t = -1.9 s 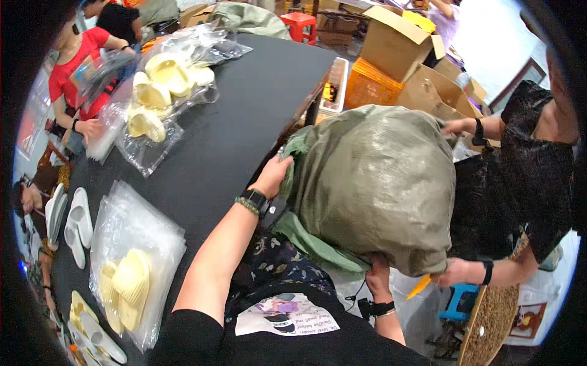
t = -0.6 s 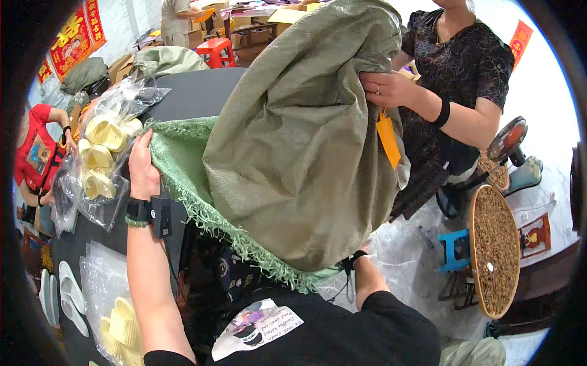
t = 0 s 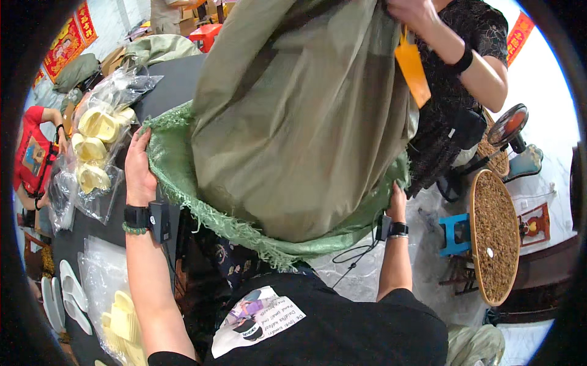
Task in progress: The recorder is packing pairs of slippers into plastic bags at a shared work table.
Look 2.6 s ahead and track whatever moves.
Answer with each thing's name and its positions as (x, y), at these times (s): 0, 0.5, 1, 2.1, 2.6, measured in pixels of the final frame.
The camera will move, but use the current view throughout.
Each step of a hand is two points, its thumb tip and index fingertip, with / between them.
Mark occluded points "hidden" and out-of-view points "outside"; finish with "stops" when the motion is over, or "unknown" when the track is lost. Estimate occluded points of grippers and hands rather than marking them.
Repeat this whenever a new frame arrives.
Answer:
green woven sack: (248, 229) (217, 198) (225, 189) (288, 162) (221, 170)
left hand: (150, 127)/(154, 119) (152, 138)/(156, 130) (168, 137)/(171, 131) (153, 130)/(153, 124) (166, 144)/(167, 139)
right hand: (397, 186)/(396, 181) (388, 173)/(385, 167) (377, 194)/(379, 180) (434, 113)/(435, 102) (449, 221)/(453, 209)

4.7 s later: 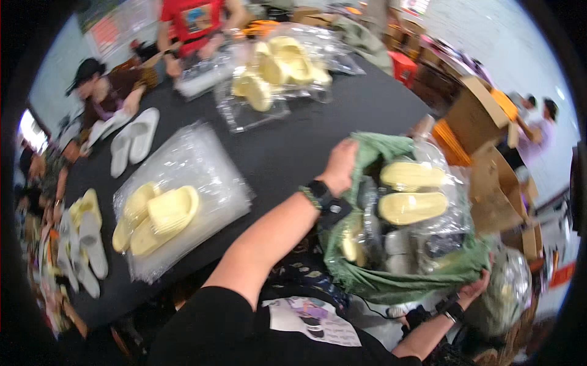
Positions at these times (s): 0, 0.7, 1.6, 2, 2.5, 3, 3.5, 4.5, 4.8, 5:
green woven sack: (404, 224) (395, 231) (388, 218) (371, 221) (360, 234) stops
pair of yellow slippers: (156, 218) (156, 218) (156, 218) (156, 218) (156, 218) (146, 190) (269, 86) (338, 135) (342, 136) (331, 138)
single clear plastic bag: (188, 192) (188, 192) (188, 192) (188, 192) (188, 192) (168, 171) (306, 75) (364, 124) (367, 126) (356, 130)
left hand: (360, 143)/(368, 144) (349, 138)/(358, 139) (378, 195)/(374, 166) (326, 232)/(330, 209) (222, 256)/(215, 247) (224, 264)/(220, 255) (256, 249)/(256, 236) (281, 250)/(284, 240) (279, 242)/(282, 232) (267, 230)/(271, 221)
right hand: (486, 270)/(489, 257) (454, 188)/(471, 188) (411, 203)/(425, 173) (405, 170)/(403, 148) (184, 208)/(142, 180) (152, 139)/(150, 136) (352, 48)/(344, 41) (411, 129)/(406, 118) (411, 136)/(408, 124) (392, 127)/(391, 125)

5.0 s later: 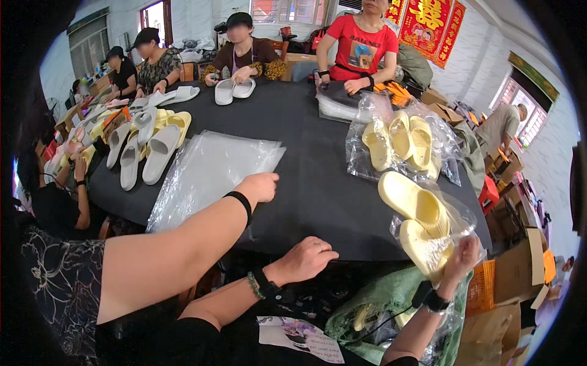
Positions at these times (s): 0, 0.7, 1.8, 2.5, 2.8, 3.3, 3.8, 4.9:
pair of yellow slippers: (417, 224) (404, 227) stops
single clear plastic bag: (436, 229) (422, 234) (426, 245) stops
stack of clear bags with pink edges: (342, 104) (342, 104) (342, 104) (342, 104) (279, 108) (247, 153) (210, 183) (196, 192)
left hand: (327, 261)/(335, 256) (334, 222)/(339, 212) (333, 227)/(334, 215) (332, 225)/(333, 214) (332, 225)/(333, 214) (334, 227)/(333, 217) (327, 230)/(327, 222) (335, 225)/(335, 216)
right hand: (463, 241)/(463, 239) (425, 238)/(425, 227) (354, 171)/(352, 158) (348, 175)/(348, 161) (364, 133)/(357, 139) (328, 140)/(315, 150) (287, 136)/(266, 142) (277, 212)/(287, 192)

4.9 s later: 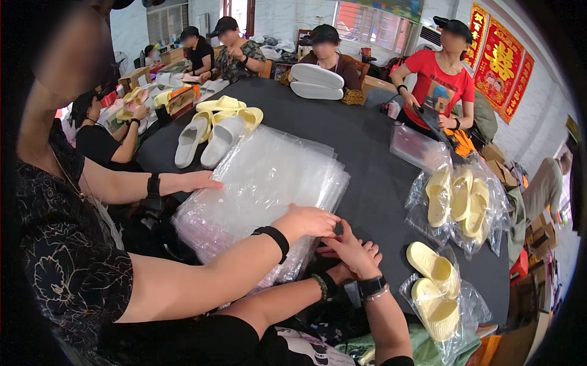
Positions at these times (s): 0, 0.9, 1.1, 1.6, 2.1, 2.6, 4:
pair of yellow slippers: (434, 289) (434, 284) (431, 282) (443, 261) (384, 221) (318, 213) (318, 213)
single clear plastic bag: (448, 307) (448, 298) (447, 299) (455, 280) (405, 232) (333, 225) (333, 225)
left hand: (374, 265)/(377, 257) (379, 267)/(378, 261) (374, 266)/(374, 259) (375, 265)/(378, 256) (381, 264)/(385, 252) (353, 311)/(358, 304) (268, 197)/(274, 204)
right hand: (326, 240)/(340, 221) (440, 308)/(457, 277) (451, 291)/(455, 285) (474, 275)/(474, 270) (435, 220)/(434, 210) (355, 216)/(370, 179) (385, 267)/(400, 250)

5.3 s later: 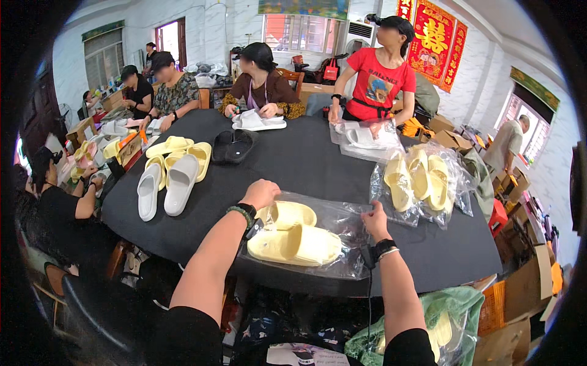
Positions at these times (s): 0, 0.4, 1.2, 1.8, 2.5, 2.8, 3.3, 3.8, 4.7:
pair of yellow slippers: (292, 234) (292, 234) (292, 234) (288, 229) (284, 231) (288, 233) (235, 217) (272, 186) (252, 206)
left hand: (281, 196)/(281, 192) (270, 189)/(265, 177) (264, 221)/(262, 201) (267, 220)/(265, 199) (291, 239)/(280, 222) (303, 235)/(292, 220) (248, 210)/(232, 203) (279, 176)/(274, 165) (260, 198)/(248, 194)
right hand: (362, 214)/(376, 202) (357, 220)/(376, 197) (369, 270)/(378, 252) (365, 262)/(378, 234) (344, 281)/(363, 240) (347, 265)/(361, 240) (345, 262)/(360, 240) (341, 260)/(358, 239) (346, 263)/(361, 241)

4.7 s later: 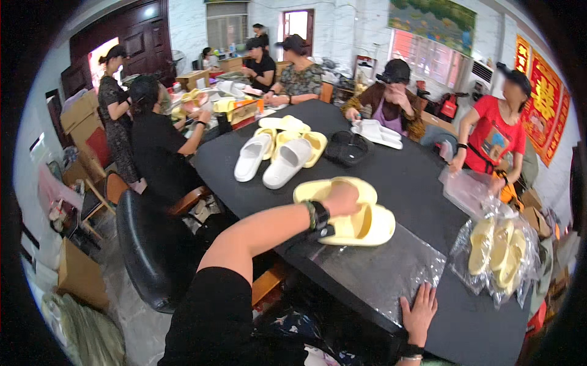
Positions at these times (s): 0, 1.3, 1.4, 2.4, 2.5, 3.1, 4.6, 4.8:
pair of yellow slippers: (347, 210) (304, 135) stops
single clear plastic bag: (381, 265) (381, 265) (381, 265) (391, 251) (394, 248) (383, 244) stops
left hand: (357, 206)/(347, 198) (381, 282)/(388, 262) (382, 281)/(389, 261) (368, 312)/(389, 287) (366, 312)/(387, 287) (375, 283)/(384, 266) (369, 279)/(367, 277) (370, 287)/(370, 277)
right hand: (402, 300)/(425, 285) (405, 303)/(427, 286) (406, 303)/(427, 287) (429, 291)/(448, 276) (430, 290)/(449, 275) (395, 303)/(404, 285) (396, 304)/(400, 301) (394, 307)/(397, 304)

